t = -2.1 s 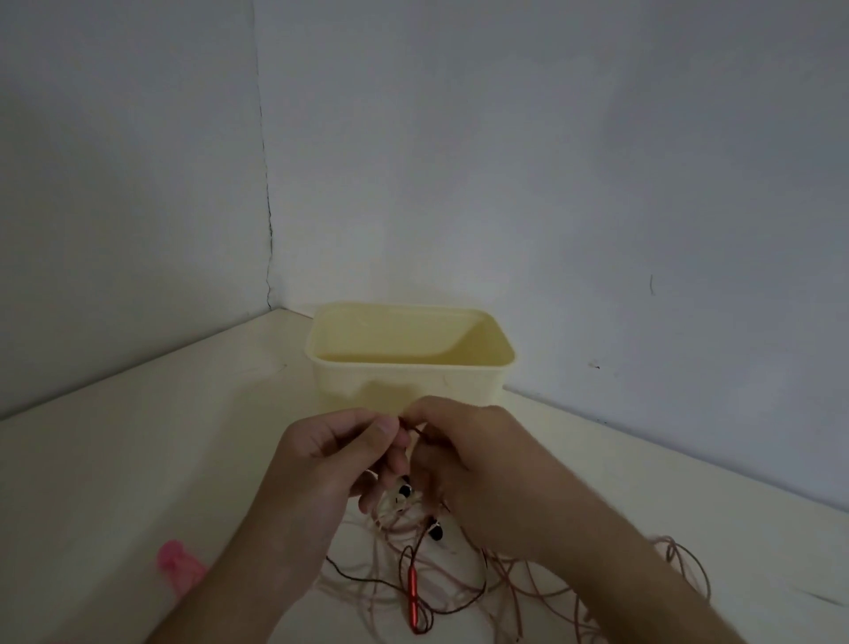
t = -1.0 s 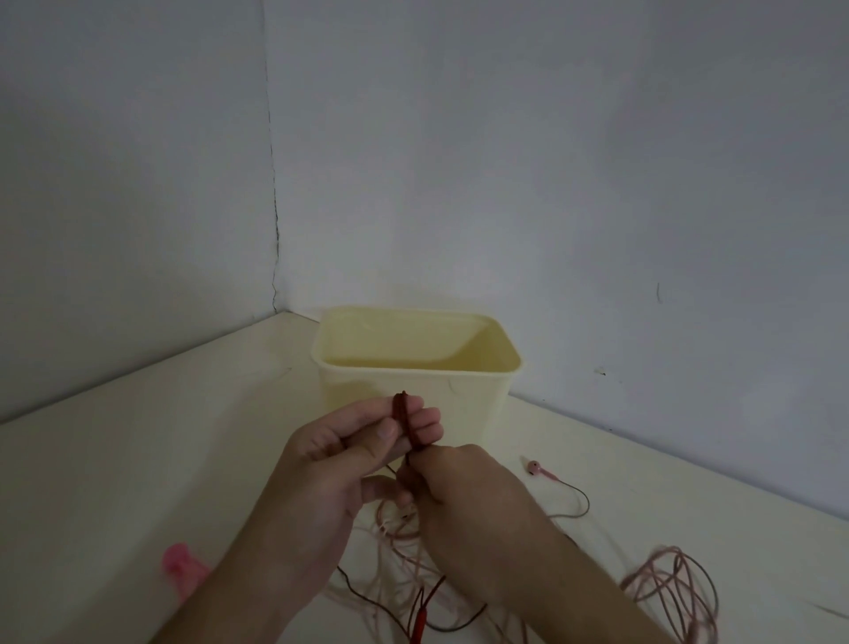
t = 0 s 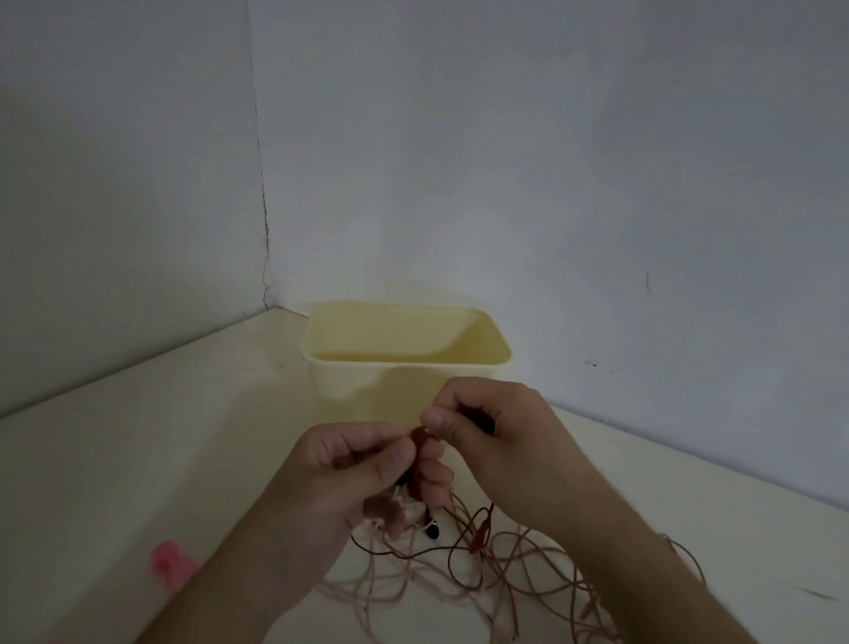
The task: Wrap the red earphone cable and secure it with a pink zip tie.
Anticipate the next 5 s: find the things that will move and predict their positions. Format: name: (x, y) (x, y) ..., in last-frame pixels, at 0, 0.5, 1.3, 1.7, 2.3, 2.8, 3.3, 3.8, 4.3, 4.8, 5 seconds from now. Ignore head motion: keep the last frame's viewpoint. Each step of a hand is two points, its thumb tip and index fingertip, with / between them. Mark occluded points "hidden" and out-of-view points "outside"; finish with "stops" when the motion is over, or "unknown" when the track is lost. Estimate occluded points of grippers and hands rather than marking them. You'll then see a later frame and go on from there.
red earphones with cable: (414, 454) (387, 404) (416, 442) (398, 414) (434, 390) (458, 349) (392, 417) (401, 434) (391, 403) (400, 414) (413, 463)
left hand: (423, 451)/(435, 453) (381, 421)/(398, 394) (406, 442)/(418, 469) (367, 410)/(373, 445) (362, 406)/(359, 449) (332, 401)/(339, 431) (358, 407)/(361, 441) (406, 429)/(413, 455) (380, 429)/(400, 392) (391, 441)/(413, 413) (414, 443)/(433, 458)
right hand: (428, 410)/(442, 444) (401, 461)/(405, 494) (451, 431)/(435, 436) (474, 409)/(476, 420) (559, 328)/(615, 366) (654, 302)/(651, 265) (564, 422)/(556, 420) (447, 403)/(436, 427) (401, 462)/(412, 495) (401, 449)/(409, 473) (425, 423)/(444, 449)

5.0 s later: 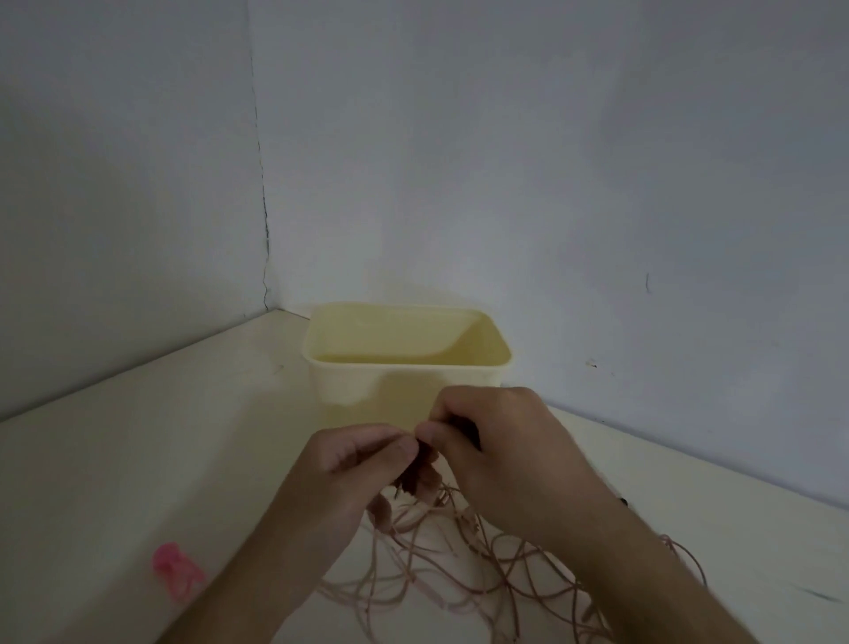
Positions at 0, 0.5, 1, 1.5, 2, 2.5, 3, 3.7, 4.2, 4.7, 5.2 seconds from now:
red earphones with cable: (414, 465) (394, 412) (352, 391) (384, 410) (385, 405) (383, 422) (385, 418) (380, 434) (384, 433) (385, 443) (378, 421)
left hand: (414, 444)/(433, 459) (371, 417)/(400, 428) (344, 396)/(363, 372) (360, 407)/(382, 417) (360, 404)/(360, 437) (374, 406)/(329, 452) (372, 405)/(328, 454) (370, 409)/(324, 456) (370, 408)/(330, 454) (369, 411)/(331, 455) (345, 396)/(309, 447)
right hand: (425, 425)/(444, 450) (429, 414)/(418, 446) (415, 442)/(411, 474) (394, 447)/(394, 442) (445, 404)/(438, 421) (431, 417)/(441, 428) (458, 402)/(461, 426) (412, 442)/(412, 442) (408, 437)/(417, 453) (424, 431)/(430, 482) (535, 365)/(554, 399)

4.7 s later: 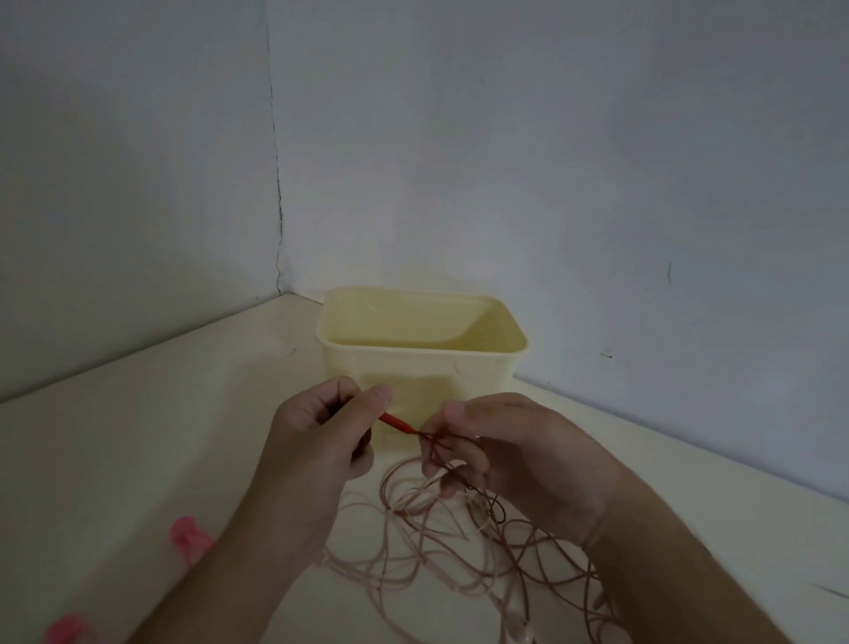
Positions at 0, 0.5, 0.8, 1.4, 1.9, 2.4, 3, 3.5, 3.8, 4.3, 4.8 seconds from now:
red earphones with cable: (401, 425) (395, 403) (391, 404) (387, 400) (388, 416) (392, 419) (384, 420) (392, 431) (395, 428) (398, 423) (392, 431)
left hand: (385, 393)/(347, 435) (361, 378)/(326, 426) (356, 380)/(326, 425) (351, 377)/(321, 423) (360, 385)/(328, 426) (359, 384)/(329, 426) (354, 381)/(325, 425) (365, 389)/(329, 428) stops
right hand: (441, 414)/(445, 465) (557, 350)/(575, 386) (584, 339)/(588, 379) (561, 360)/(607, 385) (516, 364)/(480, 391) (487, 386)/(510, 396) (459, 440)/(449, 438) (462, 435)/(453, 439) (460, 428)/(455, 419) (461, 413)/(452, 431) (447, 431)/(440, 419)

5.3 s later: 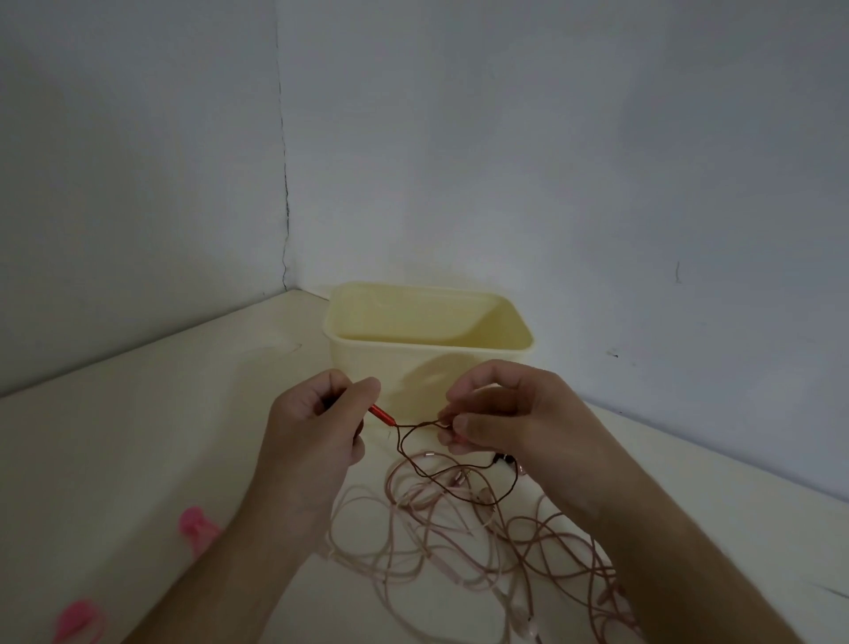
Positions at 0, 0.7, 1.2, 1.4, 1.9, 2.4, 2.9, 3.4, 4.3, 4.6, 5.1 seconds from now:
red earphones with cable: (398, 426) (409, 431) (401, 407) (393, 401) (396, 412) (393, 399) (394, 415) (402, 417) (426, 397) (421, 421) (421, 386)
left hand: (373, 386)/(336, 422) (389, 388)/(346, 430) (368, 378)/(335, 420) (357, 377)/(330, 419) (365, 373)/(336, 420) (360, 372)/(330, 419) (366, 377)/(341, 419) (404, 380)/(379, 433) (398, 394)/(445, 389) (410, 400)/(444, 418) (396, 393)/(438, 372)
right hand: (468, 427)/(460, 413) (441, 431)/(442, 436) (478, 386)/(503, 409) (516, 371)/(575, 386) (537, 398)/(551, 431) (475, 398)/(482, 422) (545, 381)/(550, 419) (441, 419)/(434, 450) (452, 410)/(451, 435) (433, 417)/(448, 450) (448, 415)/(435, 439)

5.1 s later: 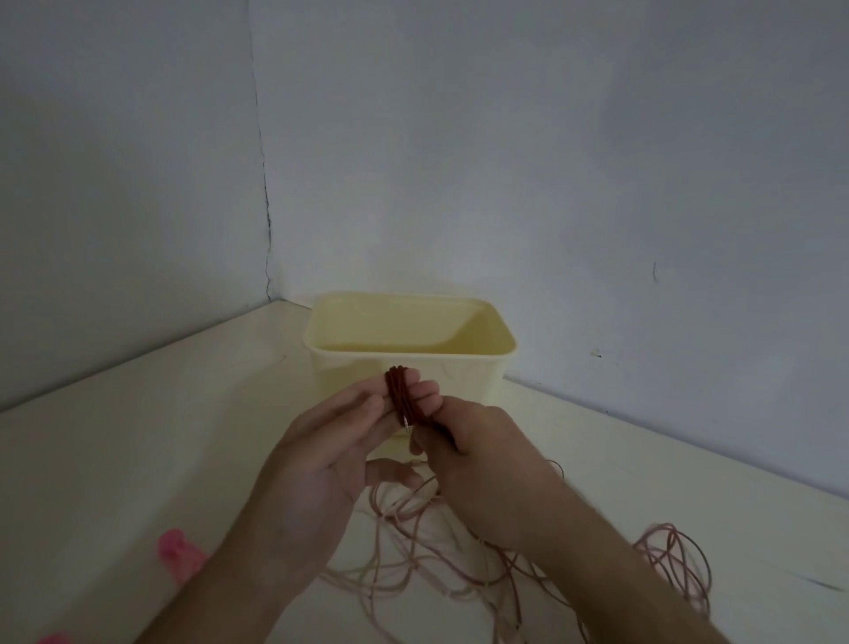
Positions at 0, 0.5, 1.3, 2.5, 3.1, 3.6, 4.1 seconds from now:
red earphones with cable: (402, 396) (416, 425) (413, 425) (442, 474) (412, 426) (408, 425) (420, 460)
left hand: (375, 404)/(417, 381) (402, 487)/(446, 417) (414, 439)/(431, 447) (428, 462)/(433, 451) (406, 427)/(404, 407) (396, 421)/(388, 410) (421, 452)/(419, 426)
right hand: (431, 423)/(417, 448) (425, 428)/(417, 439) (415, 451)/(431, 434) (436, 447)/(430, 437) (437, 424)/(428, 414) (423, 430)/(421, 418) (437, 439)/(422, 443)

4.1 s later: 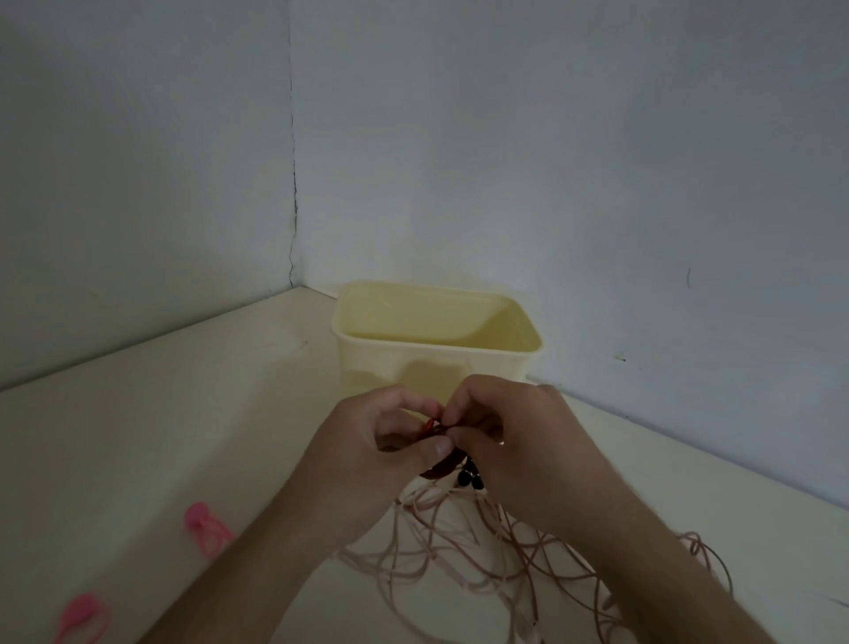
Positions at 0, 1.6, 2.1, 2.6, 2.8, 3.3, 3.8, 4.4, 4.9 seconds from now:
red earphones with cable: (444, 451) (419, 443) (421, 436) (417, 421) (415, 415) (429, 428) (425, 430) (408, 433) (424, 445)
pink zip tie: (84, 619) hidden hidden (302, 404) (440, 365) (461, 402) (460, 394) (450, 430) (442, 420)
left hand: (446, 444)/(446, 417) (418, 425)/(418, 419) (414, 423)/(415, 414) (397, 401)/(400, 387) (406, 403)/(408, 389) (418, 412)/(427, 392) (417, 411)/(427, 396) (402, 411)/(407, 400) (426, 423)/(431, 411)

